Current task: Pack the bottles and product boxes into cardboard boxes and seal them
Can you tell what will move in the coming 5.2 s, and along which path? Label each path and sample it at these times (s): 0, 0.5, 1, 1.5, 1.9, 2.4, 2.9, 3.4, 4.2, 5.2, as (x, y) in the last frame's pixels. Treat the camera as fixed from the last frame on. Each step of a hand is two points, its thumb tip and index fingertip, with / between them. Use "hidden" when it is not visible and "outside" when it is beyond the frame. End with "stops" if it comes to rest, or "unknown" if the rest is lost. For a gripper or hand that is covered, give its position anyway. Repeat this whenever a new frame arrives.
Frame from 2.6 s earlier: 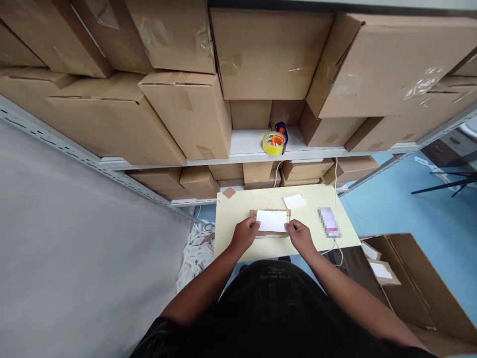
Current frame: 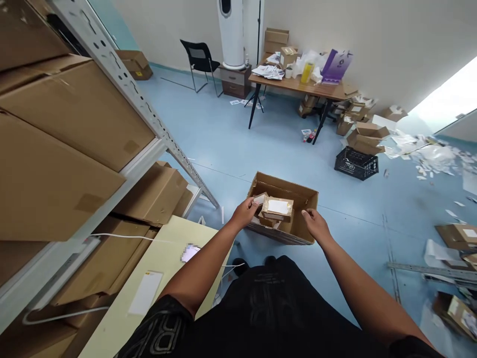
left hand: (256, 203)/(256, 201) (242, 232)/(241, 230) (239, 357)/(237, 343) outside outside outside outside unknown
right hand: (304, 210)/(304, 211) (289, 199)/(287, 202) (261, 235)/(260, 234) (256, 335)/(255, 321) outside outside outside outside outside unknown

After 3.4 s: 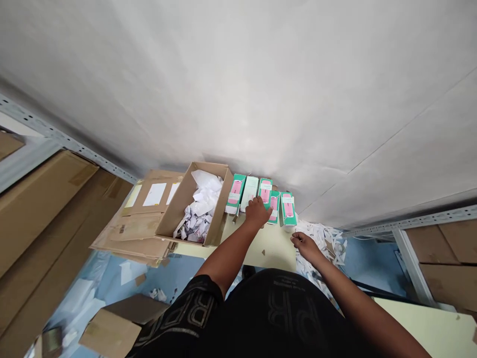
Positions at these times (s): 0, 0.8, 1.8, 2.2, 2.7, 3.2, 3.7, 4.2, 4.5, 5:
green product box: (265, 191) (261, 195) (372, 279) outside outside outside outside outside outside outside
left hand: (272, 209)/(261, 198) (266, 208)/(254, 198) (332, 267)/(326, 268) outside outside outside outside outside outside outside
right hand: (292, 239)/(291, 240) (292, 224)/(291, 226) (382, 286)/(362, 269) outside outside outside outside outside outside outside

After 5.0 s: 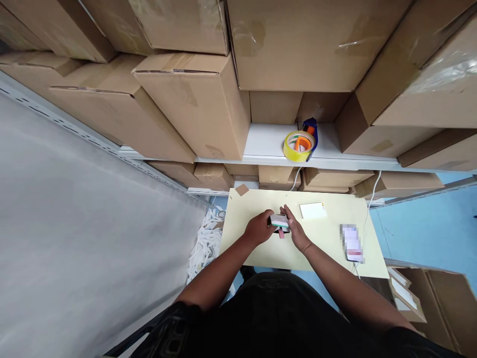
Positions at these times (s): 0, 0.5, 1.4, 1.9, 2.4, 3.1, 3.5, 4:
green product box: (279, 223) (281, 223) (276, 234) (300, 235) (305, 237) (312, 245) (276, 250) (276, 250)
pink bottle: hidden hidden (276, 229) (280, 224) (279, 226) (281, 228) (262, 261) (261, 282)
left hand: (276, 223)/(274, 214) (275, 223)/(273, 212) (261, 225)/(267, 217) (274, 224)/(277, 216) (281, 233)/(275, 223) (273, 235)/(264, 218) (253, 262)/(251, 240) (258, 291)/(256, 245)
right hand: (286, 220)/(284, 206) (280, 229)/(276, 215) (278, 239)/(275, 222) unknown

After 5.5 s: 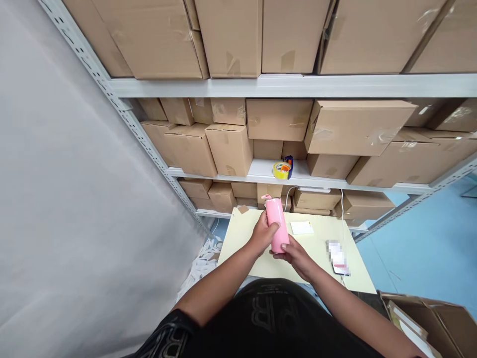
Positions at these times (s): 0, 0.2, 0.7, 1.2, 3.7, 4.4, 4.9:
green product box: (262, 211) (262, 211) (262, 211) (262, 211) hidden (279, 220) (279, 221)
pink bottle: (277, 225) (277, 225) (270, 226) (256, 227) (280, 216) (279, 224) hidden
left hand: (280, 221)/(277, 212) (283, 226)/(276, 214) (279, 232)/(271, 217) (260, 231)/(257, 220) unknown
right hand: (280, 242)/(275, 235) (271, 248)/(280, 234) (266, 248)/(277, 226) (257, 247)/(265, 230) (279, 217)/(285, 205) (285, 229)/(285, 219) (282, 231)/(283, 218)

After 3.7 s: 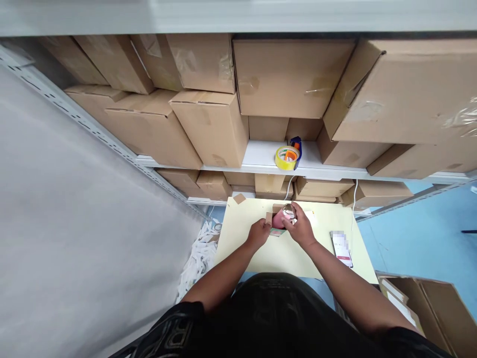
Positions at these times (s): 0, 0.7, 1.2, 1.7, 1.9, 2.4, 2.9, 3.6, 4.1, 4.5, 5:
green product box: hidden (282, 221) (282, 220) (281, 220) (281, 219) (280, 221) (278, 224) (247, 204) stops
tape dispenser with yellow tape: (288, 155) (288, 155) (288, 155) (288, 155) (288, 155) (288, 155) (288, 155) (288, 155) (290, 155) (297, 158) (312, 245)
right hand: (282, 218)/(290, 203) (288, 229)/(289, 217) (285, 230)/(286, 215) (287, 229)/(284, 217) (286, 227)/(282, 219) (285, 231)/(279, 224) (279, 236)/(279, 223) (252, 218)/(254, 207) (294, 156)/(302, 152) (298, 166)/(301, 165) (314, 252)/(318, 251)

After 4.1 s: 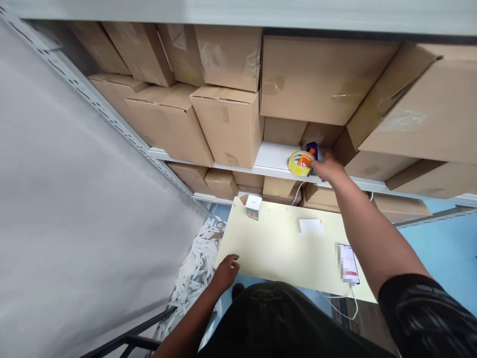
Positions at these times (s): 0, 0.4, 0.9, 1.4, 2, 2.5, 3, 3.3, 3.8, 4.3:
tape dispenser with yellow tape: (303, 160) (311, 164) (318, 256) (314, 260) (317, 261) (324, 260) stops
left hand: (237, 264)/(238, 258) (229, 274)/(232, 266) (228, 275)/(233, 269) (260, 283)/(263, 277) (271, 291)/(271, 281) outside/(243, 343) outside outside unknown
right hand: (309, 161)/(317, 158) (312, 172)/(315, 171) (320, 264)/(324, 263) (319, 267)/(323, 262) (326, 272)/(322, 268) (297, 280)/(295, 275) (243, 350)/(245, 330) outside outside unknown

